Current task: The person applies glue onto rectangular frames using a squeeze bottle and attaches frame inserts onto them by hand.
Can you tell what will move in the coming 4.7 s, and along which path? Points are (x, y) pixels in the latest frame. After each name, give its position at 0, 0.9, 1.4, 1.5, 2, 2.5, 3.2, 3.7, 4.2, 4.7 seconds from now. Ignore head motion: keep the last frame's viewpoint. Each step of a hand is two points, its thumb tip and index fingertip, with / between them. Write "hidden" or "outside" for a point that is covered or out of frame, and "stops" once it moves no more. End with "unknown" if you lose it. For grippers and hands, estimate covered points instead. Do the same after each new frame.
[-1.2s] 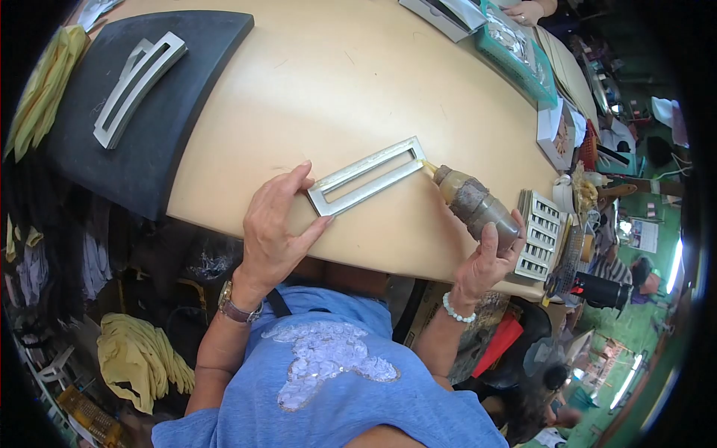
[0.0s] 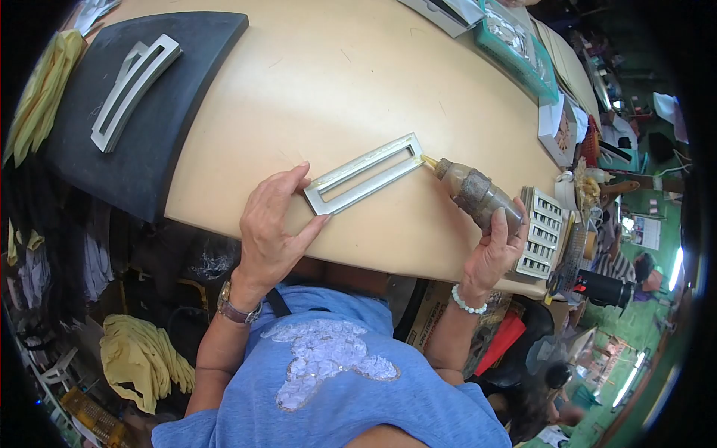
brown glue squeeze bottle: (478, 197) (464, 201) (418, 225) (408, 228) (454, 226) (474, 118) (478, 126) stops
slotted rectangular silver frame: (364, 174) (362, 176) (361, 177) (360, 177) (364, 179) (369, 175) (386, 178) (573, 246) (561, 244) (558, 246)
right hand: (498, 210)/(516, 198) (485, 213)/(502, 199) (439, 236)/(464, 216) (430, 243)/(456, 220) (487, 232)/(470, 205) (484, 139)/(489, 142) (464, 161)/(457, 153) (566, 282)/(570, 277) (557, 273)/(560, 269) (560, 289)/(560, 285)

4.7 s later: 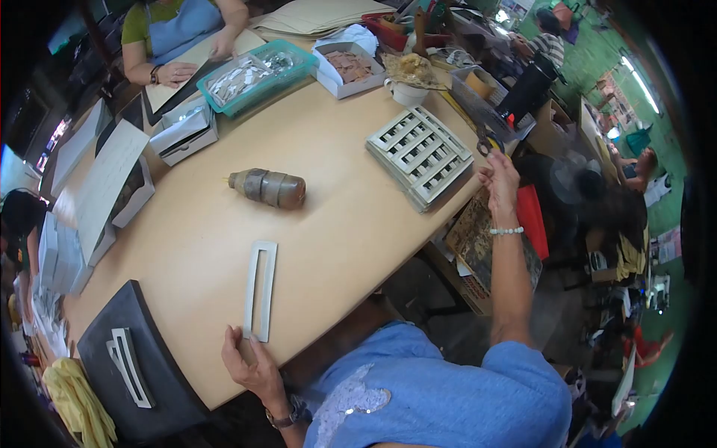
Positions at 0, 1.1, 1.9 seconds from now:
brown glue squeeze bottle: (268, 188) (288, 221) (290, 221)
left hand: (251, 339)/(228, 328) (264, 345)/(224, 337) (264, 345)/(227, 337)
right hand: (487, 153)/(487, 148) (311, 205)/(315, 189) (310, 210)/(316, 189)

